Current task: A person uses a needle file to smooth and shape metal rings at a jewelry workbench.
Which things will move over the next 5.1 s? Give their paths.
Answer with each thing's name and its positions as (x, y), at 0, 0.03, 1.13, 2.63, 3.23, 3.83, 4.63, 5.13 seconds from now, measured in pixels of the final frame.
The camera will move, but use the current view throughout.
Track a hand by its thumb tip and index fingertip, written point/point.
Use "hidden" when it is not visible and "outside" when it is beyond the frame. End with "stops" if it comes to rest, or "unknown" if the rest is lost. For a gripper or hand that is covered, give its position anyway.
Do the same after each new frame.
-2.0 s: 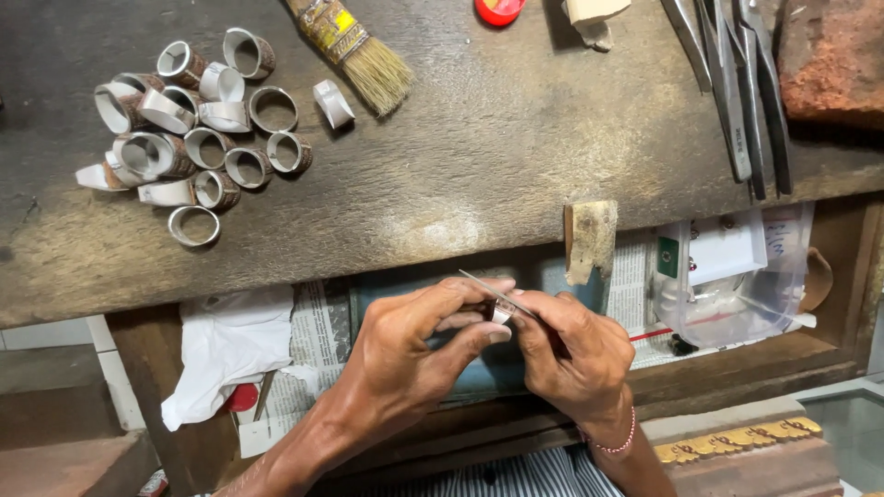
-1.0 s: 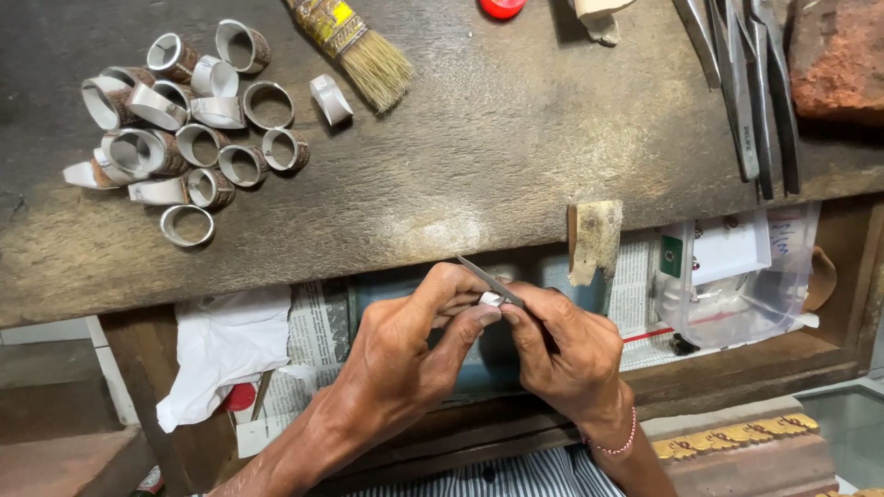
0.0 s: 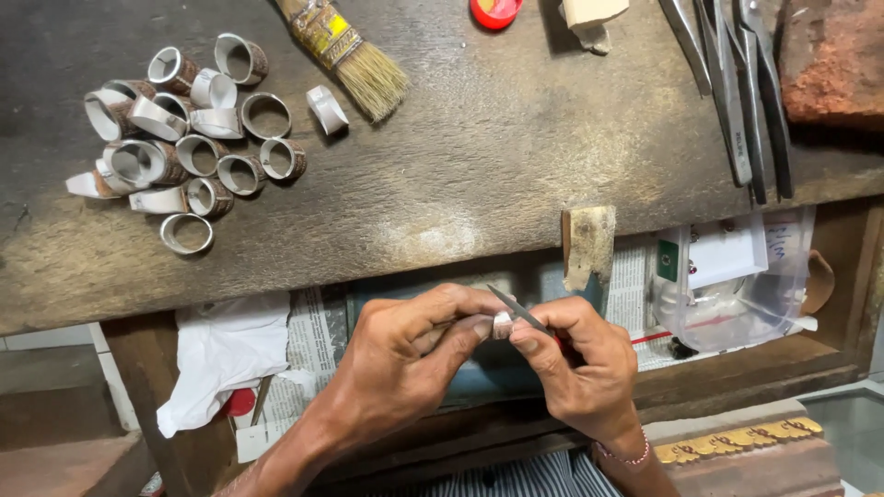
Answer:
needle file with red handle: (525, 315) (525, 314) (503, 267) (505, 270) (501, 258) (471, 276) (451, 274) (422, 260)
silver ring: (501, 326) (501, 325) (423, 268) (391, 267) (392, 272) (398, 267) (379, 270) (370, 265)
left hand: (492, 326)/(505, 314) (488, 325)/(506, 315) (439, 268)/(423, 234) (401, 274)/(401, 226) (399, 274)/(399, 227) (404, 271)/(391, 254) (385, 273)/(391, 254) (388, 274)/(377, 228)
right hand: (521, 331)/(530, 332) (520, 331)/(530, 332) (523, 313)/(530, 276) (532, 336)/(519, 289) (518, 327)/(514, 276) (538, 325)/(496, 300) (523, 317)/(469, 291) (517, 307)/(437, 280)

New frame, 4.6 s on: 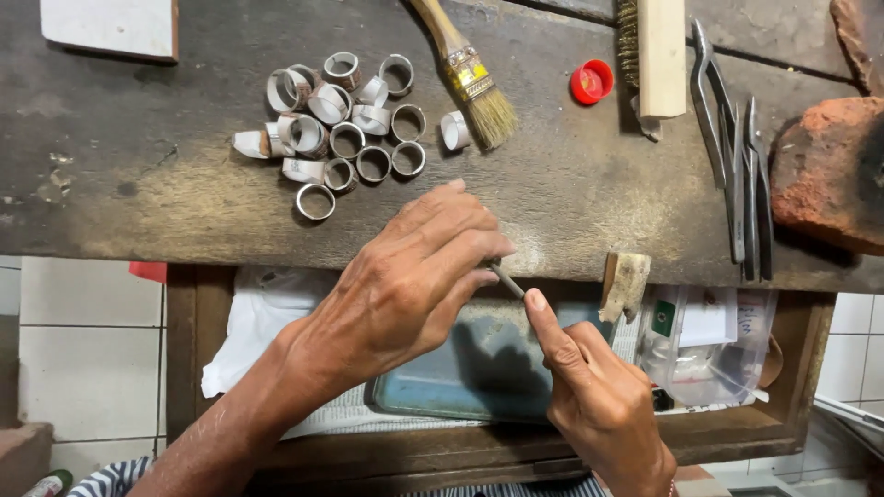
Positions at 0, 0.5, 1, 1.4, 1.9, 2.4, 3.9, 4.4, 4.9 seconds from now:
needle file with red handle: (514, 287) (498, 269) (501, 259) (500, 260) (488, 254) (482, 250) (507, 266) (511, 275) (501, 271)
silver ring: (490, 264) (484, 258) (480, 254) (473, 253) stops
left hand: (491, 268)/(508, 252) (489, 270)/(509, 227) (484, 261)/(502, 215) (477, 262)/(503, 206) (472, 257)/(492, 216) (466, 255)/(492, 214) (481, 254)/(486, 224) (481, 257)/(487, 220) (482, 257)/(486, 217)
right hand: (566, 335)/(536, 302) (572, 322)/(516, 285) (561, 310)/(519, 273) (569, 318)/(519, 274) (554, 297)/(503, 262) (546, 286)/(494, 257) (571, 311)/(530, 280) (578, 320)/(540, 293) (578, 319)/(525, 288)

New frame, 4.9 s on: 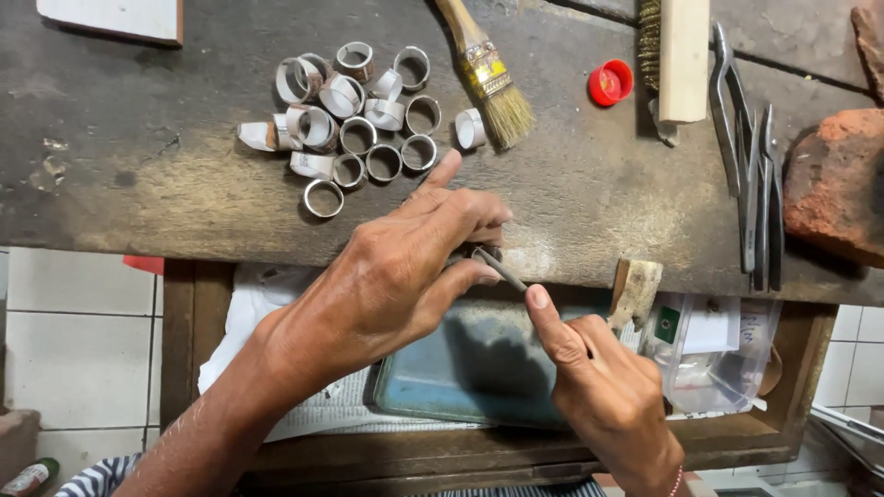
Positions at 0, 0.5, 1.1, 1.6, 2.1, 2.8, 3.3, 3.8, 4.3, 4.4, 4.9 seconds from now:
needle file with red handle: (510, 276) (504, 266) (492, 257) (501, 257) (499, 253) (505, 269) (506, 269) (497, 260) (494, 257) (498, 267) (501, 268)
left hand: (494, 263)/(502, 223) (496, 262)/(506, 222) (487, 260)/(504, 222) (482, 262)/(503, 222) (488, 260)/(514, 207) (487, 257)/(509, 199) (493, 258)/(511, 208) (489, 259)/(508, 213) (485, 252)/(505, 208) (488, 258)/(499, 221) (484, 260)/(492, 245)
right hand: (587, 328)/(535, 295) (570, 312)/(525, 280) (564, 296)/(512, 266) (577, 298)/(518, 266) (563, 304)/(524, 269) (568, 320)/(532, 288) (583, 323)/(532, 286) (559, 312)/(518, 272) (567, 301)/(513, 269) (565, 317)/(524, 284) (570, 310)/(526, 282)

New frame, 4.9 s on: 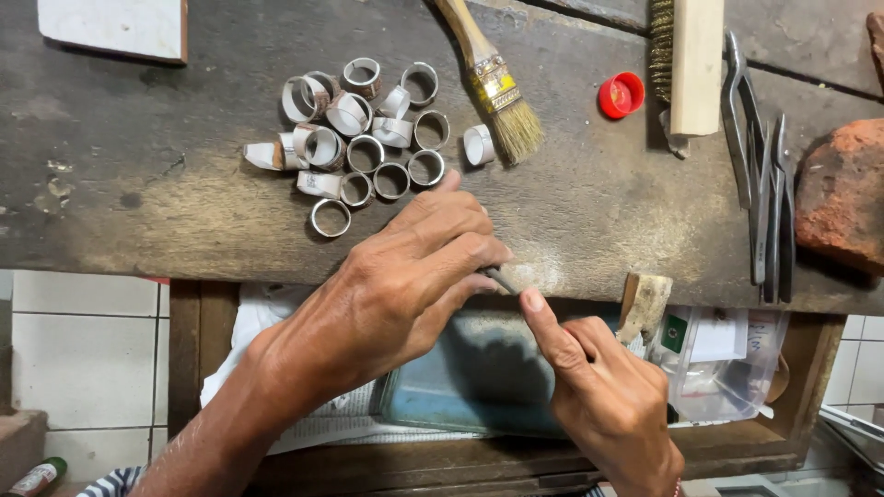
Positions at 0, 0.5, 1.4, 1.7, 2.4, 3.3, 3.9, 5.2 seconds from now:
needle file with red handle: (507, 283) (512, 291) (538, 290) (536, 289) (537, 287) (536, 296) stops
silver ring: (488, 272) hidden hidden hidden hidden (521, 287) stops
left hand: (491, 280)/(499, 267) (493, 272)/(500, 279) (522, 275)/(565, 265) (530, 276)/(561, 272) (529, 285)/(550, 275) (517, 289)/(549, 269) stops
right hand: (577, 326)/(532, 298) (587, 341)/(541, 307) (585, 334)/(553, 299) (590, 332)/(554, 295) (600, 334)/(552, 295) (595, 346)/(551, 309) (610, 356)/(560, 320) (606, 353)/(559, 315)

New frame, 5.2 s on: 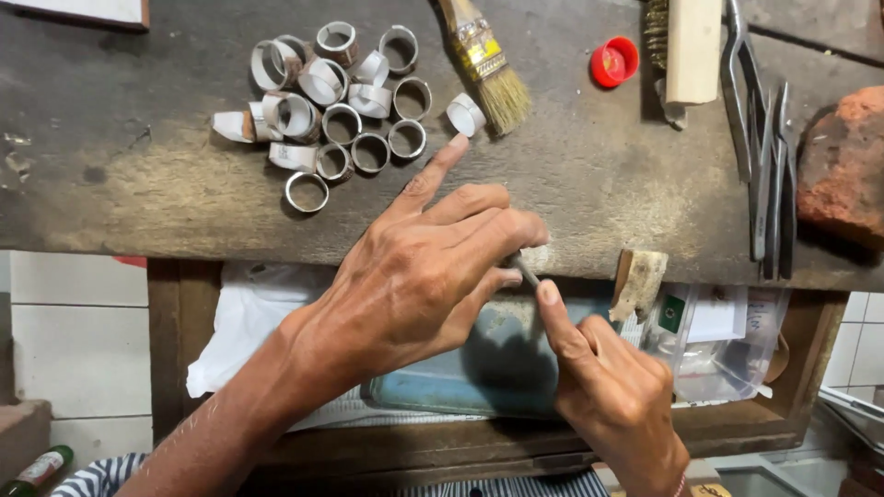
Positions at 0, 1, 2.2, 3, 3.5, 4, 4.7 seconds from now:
needle file with red handle: (530, 276) (522, 267) (544, 291) (521, 269) (526, 278) (527, 289) (509, 270)
silver ring: (512, 261) (512, 259) (495, 261) stops
left hand: (506, 261)/(528, 243) (504, 260)/(527, 240) (492, 272)/(533, 203) (504, 275)/(525, 219) (504, 273)/(518, 220) (509, 274)/(516, 223) (497, 269)/(515, 234)
right hand: (598, 331)/(548, 291) (577, 314)/(536, 280) (604, 352)/(573, 322) (593, 319)/(542, 284) (607, 332)/(553, 295) (601, 341)/(552, 309) (576, 315)/(526, 283)

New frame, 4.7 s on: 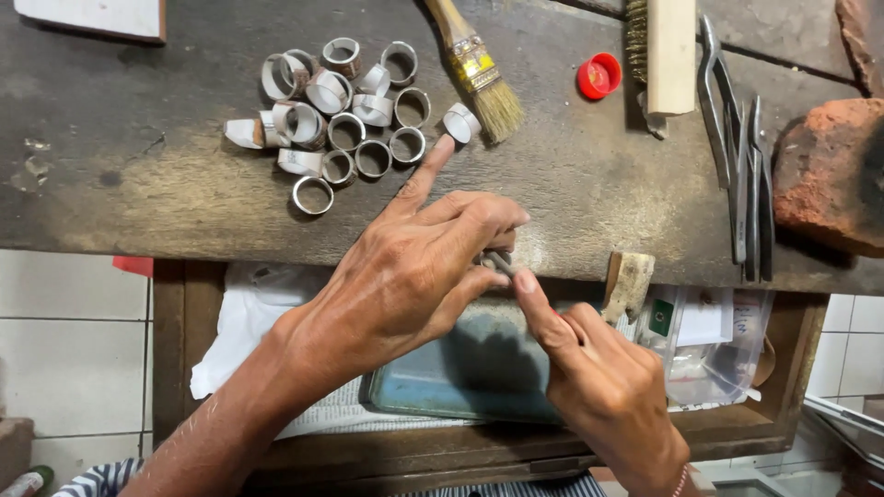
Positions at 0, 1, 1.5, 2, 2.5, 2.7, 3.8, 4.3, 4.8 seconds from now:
needle file with red handle: (506, 268) (504, 259) (508, 264) (500, 267) (498, 261) (513, 272) (501, 266) (525, 285) (531, 282)
silver ring: (495, 260) (493, 258) (493, 260) (488, 257) (486, 259) (485, 258) (485, 265) (489, 262) (514, 259)
left hand: (495, 266)/(512, 230) (500, 269)/(523, 211) (496, 282)/(530, 212) (490, 261)/(521, 220) (495, 272)/(515, 222) (500, 277)/(516, 224) (502, 276)/(514, 226) (499, 278)/(527, 207) (531, 285)/(542, 209)
right hand: (571, 310)/(523, 279) (568, 298)/(517, 266) (568, 314)/(529, 281) (574, 313)/(523, 284) (570, 302)/(515, 271) (588, 320)/(536, 287) (579, 310)/(517, 277) (561, 334)/(555, 293) (553, 341)/(552, 299)

